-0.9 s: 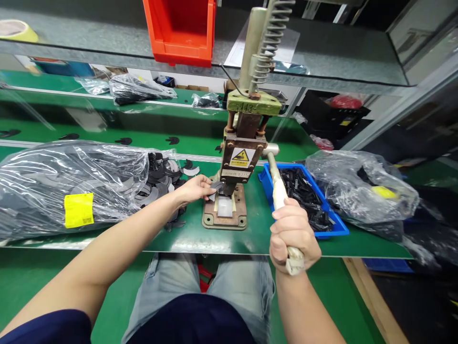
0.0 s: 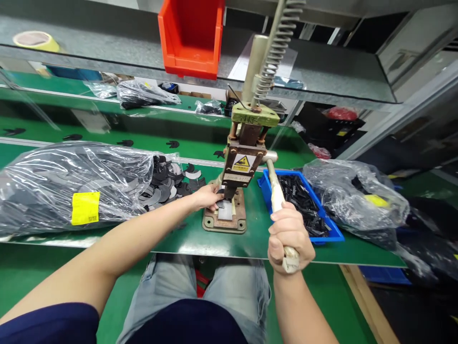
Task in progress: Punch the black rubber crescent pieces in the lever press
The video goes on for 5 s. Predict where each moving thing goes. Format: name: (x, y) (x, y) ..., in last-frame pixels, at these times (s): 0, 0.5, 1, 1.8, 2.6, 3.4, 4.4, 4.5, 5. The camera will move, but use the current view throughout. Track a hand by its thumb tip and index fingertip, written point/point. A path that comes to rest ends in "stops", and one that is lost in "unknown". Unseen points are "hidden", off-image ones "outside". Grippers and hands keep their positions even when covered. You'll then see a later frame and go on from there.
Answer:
tape-wrapped press lever: (278, 198) (279, 197) (278, 197) (277, 197) (275, 197) (273, 196) (337, 158) stops
black rubber crescent piece: (220, 198) (225, 199) (225, 199) (225, 199) (225, 199) (225, 199) (231, 232) (231, 232) (228, 223)
black rubber crescent piece: (197, 183) (197, 183) (204, 183) (214, 195) (215, 194) (214, 198) (202, 236) (204, 237) (221, 243)
left hand: (229, 199)/(223, 196) (196, 183)/(197, 177) (202, 190)/(198, 186) (223, 195)/(215, 195) (223, 196)/(211, 195) (224, 198)/(213, 198) (225, 228)/(211, 230) (225, 228)/(211, 229) (225, 229)/(217, 230)
right hand: (274, 237)/(275, 245) (274, 236)/(275, 243) (275, 237)/(275, 243) (272, 236)/(274, 242) (273, 236)/(276, 244) (274, 234)/(276, 243) (218, 234)/(222, 233) (221, 235)/(222, 230) (229, 238)/(226, 233)

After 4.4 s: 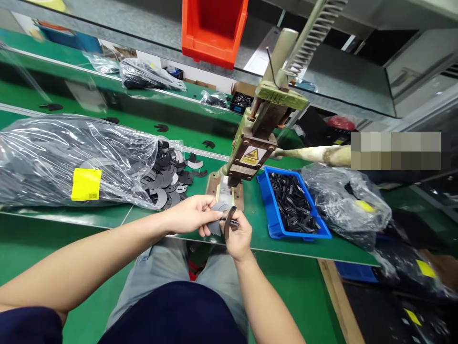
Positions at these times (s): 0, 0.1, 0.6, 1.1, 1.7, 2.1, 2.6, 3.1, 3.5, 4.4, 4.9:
black rubber crescent piece: (229, 222) (229, 221) (227, 212) (231, 216) (232, 226) (240, 229) hidden hidden hidden hidden hidden
black rubber crescent piece: (218, 217) (218, 217) (224, 226) (226, 230) (227, 227) (235, 226) hidden hidden hidden hidden hidden
thin black plastic strip: (233, 223) (234, 223) (236, 226) (240, 232) (245, 233) (253, 229) hidden hidden hidden hidden hidden
thin black plastic strip: hidden hidden hidden hidden hidden hidden hidden hidden hidden (282, 200) (297, 197)
left hand: (230, 215)/(214, 216) (230, 215)/(215, 216) (228, 217)/(219, 217) (232, 218)/(217, 225) (237, 222)/(231, 223) (234, 220)/(226, 226) (219, 234)/(210, 239) (219, 235)/(211, 240) (220, 238)/(211, 241) stops
right hand: (220, 221)/(223, 220) (222, 222)/(224, 218) (229, 226)/(227, 220) (234, 230)/(232, 226) (237, 231)/(236, 227) (250, 229)/(247, 225) (283, 159)/(286, 161) (287, 179)/(290, 175) (279, 207)/(282, 203) (278, 202)/(283, 200) (290, 194)/(294, 196)

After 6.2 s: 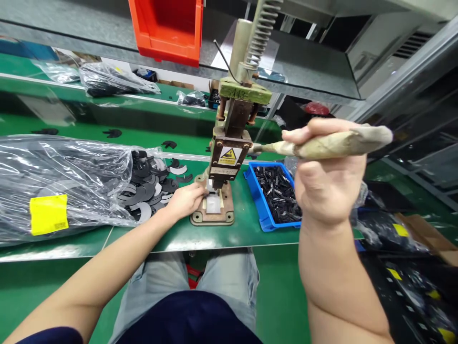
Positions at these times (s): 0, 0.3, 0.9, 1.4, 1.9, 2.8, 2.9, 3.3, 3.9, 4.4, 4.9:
tape-wrapped press lever: (318, 147) (268, 184) (264, 187) stops
black rubber crescent piece: hidden hidden (182, 171) (189, 171) (205, 188) (208, 188) (211, 190) stops
black rubber crescent piece: hidden hidden hidden hidden hidden hidden hidden hidden (186, 169) (191, 182) (203, 188)
left hand: (203, 194)/(207, 193) (206, 194)/(212, 194) (184, 179)/(186, 172) (195, 177)/(188, 180) (211, 188)/(202, 187) (216, 190)/(212, 191) (213, 190)/(212, 191) (180, 172)/(180, 165) (185, 176)/(186, 173) (195, 188)/(190, 188) (208, 188)/(205, 190)
right hand: (312, 164)/(327, 127) (264, 209)/(269, 220) (258, 223)/(259, 230) stops

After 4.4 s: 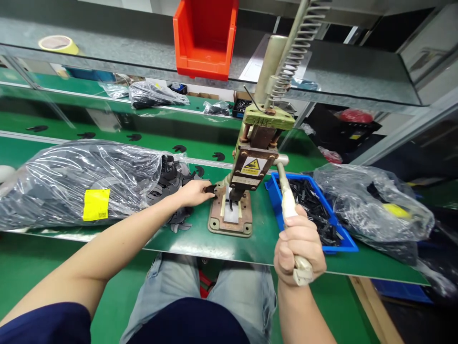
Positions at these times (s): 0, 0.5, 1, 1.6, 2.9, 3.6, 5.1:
tape-wrapped press lever: (289, 204) (288, 203) (287, 203) (286, 203) (362, 164) stops
black rubber crescent piece: (231, 201) (231, 201) (231, 201) (231, 201) (241, 233) (234, 221) hidden
black rubber crescent piece: (210, 189) (222, 196) (223, 197) (223, 200) (226, 229) (227, 237) hidden
left hand: (214, 196)/(209, 195) (226, 197)/(224, 199) (230, 199)/(223, 200) (230, 200)/(225, 201) (239, 231)/(228, 234) (231, 225)/(220, 231) (223, 245)/(218, 249)
right hand: (283, 244)/(284, 249) (283, 243)/(284, 249) (282, 244)/(284, 250) (286, 244)/(289, 247) (232, 233)/(233, 233) (235, 236)/(233, 233) (294, 206)/(300, 200)

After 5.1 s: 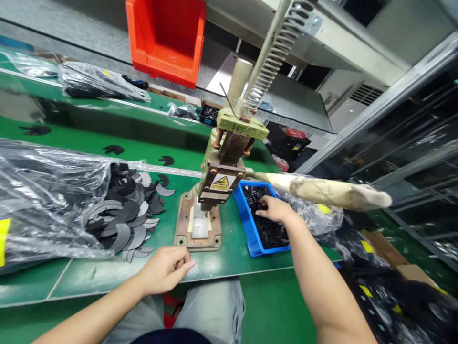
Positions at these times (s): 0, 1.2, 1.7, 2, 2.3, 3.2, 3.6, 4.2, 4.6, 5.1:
tape-wrapped press lever: (315, 190) (315, 190) (315, 190) (315, 190) (314, 192) (255, 215) stops
black rubber crescent piece: hidden hidden hidden hidden hidden (168, 190) (173, 191) (179, 204) (178, 208) (194, 210)
thin black plastic strip: (259, 206) (244, 244) (215, 263) (202, 241) (197, 212) hidden hidden hidden hidden hidden
left hand: (192, 262)/(185, 268) (209, 266)/(207, 263) (208, 275)/(213, 265) (194, 245)/(198, 242) (189, 214)/(194, 212) (163, 191)/(169, 183) (165, 195)/(172, 188) (169, 213)/(177, 207) (181, 208)/(176, 210) (200, 207)/(190, 208)
right hand: (257, 210)/(262, 204) (247, 248)/(256, 233) (218, 268)/(226, 246) (226, 253)/(236, 227) (322, 207)/(330, 159) (250, 254)/(251, 264) stops

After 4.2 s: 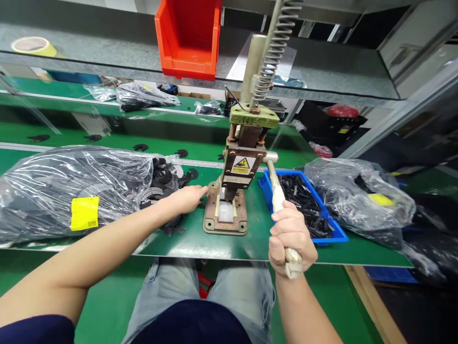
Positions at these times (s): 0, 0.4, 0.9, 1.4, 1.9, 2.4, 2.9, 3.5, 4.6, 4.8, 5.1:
black rubber crescent piece: (205, 192) (204, 195) (219, 196) (220, 198) stops
black rubber crescent piece: hidden hidden hidden hidden hidden (198, 174) (205, 172) (215, 195) stops
left hand: (198, 200)/(204, 196) (207, 196)/(203, 198) (224, 195)/(216, 196) (226, 199)/(221, 199) (208, 181)/(206, 182) (202, 177)/(196, 167) (208, 178)/(204, 177) (222, 192)/(214, 195) (221, 199)/(216, 198) stops

